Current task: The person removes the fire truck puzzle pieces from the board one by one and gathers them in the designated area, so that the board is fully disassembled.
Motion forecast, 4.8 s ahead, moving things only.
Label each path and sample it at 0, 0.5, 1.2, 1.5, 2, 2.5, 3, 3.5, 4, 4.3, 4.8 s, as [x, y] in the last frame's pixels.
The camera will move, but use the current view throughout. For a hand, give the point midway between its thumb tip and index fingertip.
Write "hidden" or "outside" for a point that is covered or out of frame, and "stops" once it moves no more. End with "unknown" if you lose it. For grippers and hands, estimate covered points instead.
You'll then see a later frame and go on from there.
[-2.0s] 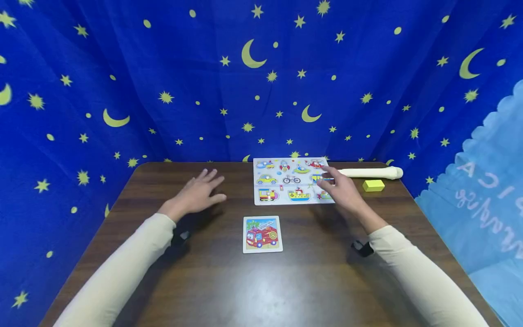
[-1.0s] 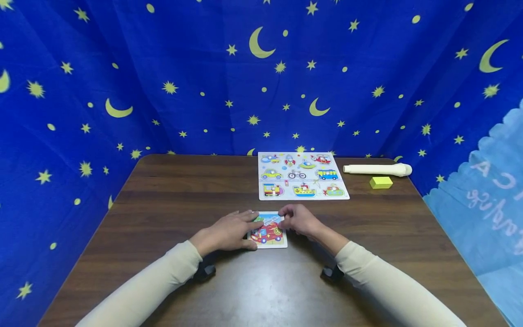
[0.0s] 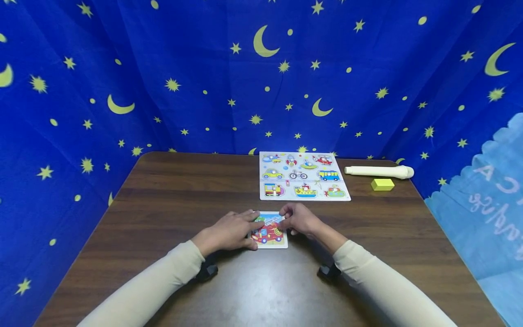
blue sky corner puzzle piece: [279, 219] [279, 218] [278, 218] [278, 218] [278, 217] [278, 219] [278, 218] [297, 210] [335, 208] stops
right hand: [277, 222] [278, 221] [277, 222] [278, 222] [277, 220] [277, 222] [276, 222] [297, 212] [335, 210] [336, 207] [287, 223]

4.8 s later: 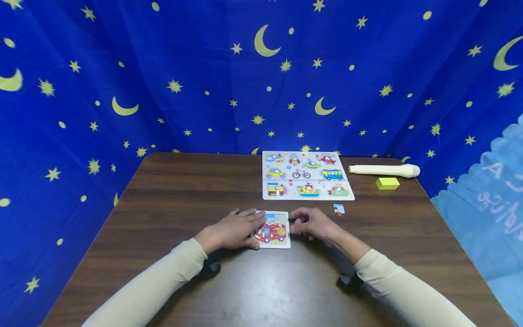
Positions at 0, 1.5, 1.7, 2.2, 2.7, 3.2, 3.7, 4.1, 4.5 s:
red and yellow truck rear puzzle piece: [281, 231] [280, 231] [281, 229] [304, 226] [342, 220] stops
right hand: [289, 222] [281, 231] [280, 231] [305, 228] [341, 223] [342, 221] [299, 218] [284, 234] [281, 241]

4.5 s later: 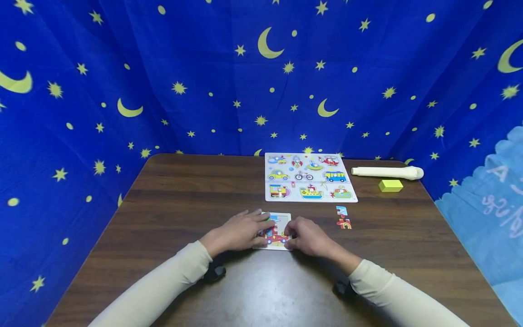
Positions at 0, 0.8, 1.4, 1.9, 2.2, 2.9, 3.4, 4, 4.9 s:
rear wheel corner puzzle piece: [283, 241] [283, 241] [313, 236] [349, 238] stops
right hand: [284, 243] [284, 244] [316, 239] [349, 241] [349, 240] [312, 205] [276, 224] stops

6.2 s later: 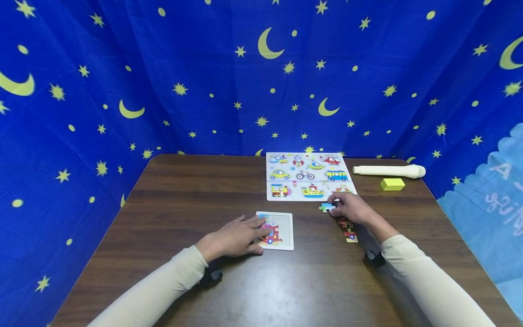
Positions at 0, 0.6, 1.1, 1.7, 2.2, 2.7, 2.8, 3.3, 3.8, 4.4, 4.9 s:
red truck body puzzle piece: [274, 231] [274, 231] [275, 230] [275, 229] [275, 229] [287, 225] [300, 222] [329, 221] stops
right hand: [328, 209] [284, 222] [274, 233] [274, 234] [277, 231] [291, 226] [303, 226] [331, 224] [311, 221] [274, 241] [274, 241]

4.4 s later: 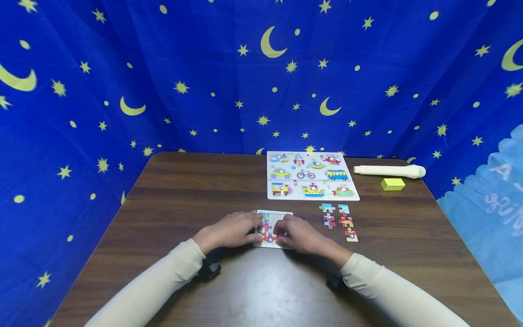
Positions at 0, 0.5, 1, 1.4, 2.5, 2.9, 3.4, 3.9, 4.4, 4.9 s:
front wheel edge puzzle piece: [272, 239] [272, 239] [272, 240] [271, 240] [273, 239] [319, 231] [331, 238] [332, 237] stops
right hand: [275, 240] [275, 239] [275, 240] [274, 241] [275, 241] [318, 234] [333, 233] [332, 233] [285, 222] [268, 225]

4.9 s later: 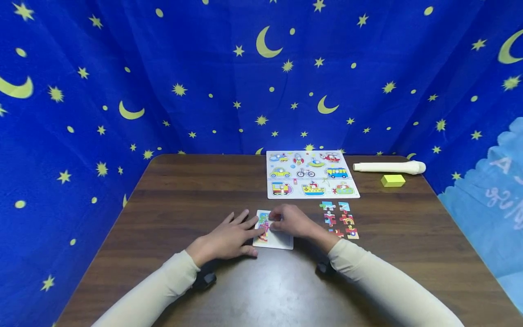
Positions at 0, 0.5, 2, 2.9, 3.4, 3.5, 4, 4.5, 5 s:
green tree corner puzzle piece: [263, 217] [263, 217] [274, 214] [298, 209] [310, 206] stops
pink truck windshield puzzle piece: [264, 228] [264, 228] [264, 228] [264, 228] [265, 228] [265, 228] [266, 225] [274, 225] [315, 217]
left hand: [261, 241] [261, 242] [260, 242] [260, 240] [261, 226] stops
right hand: [269, 225] [266, 227] [279, 218] [299, 207] [266, 229] [266, 230] [267, 229] [277, 227] [318, 220]

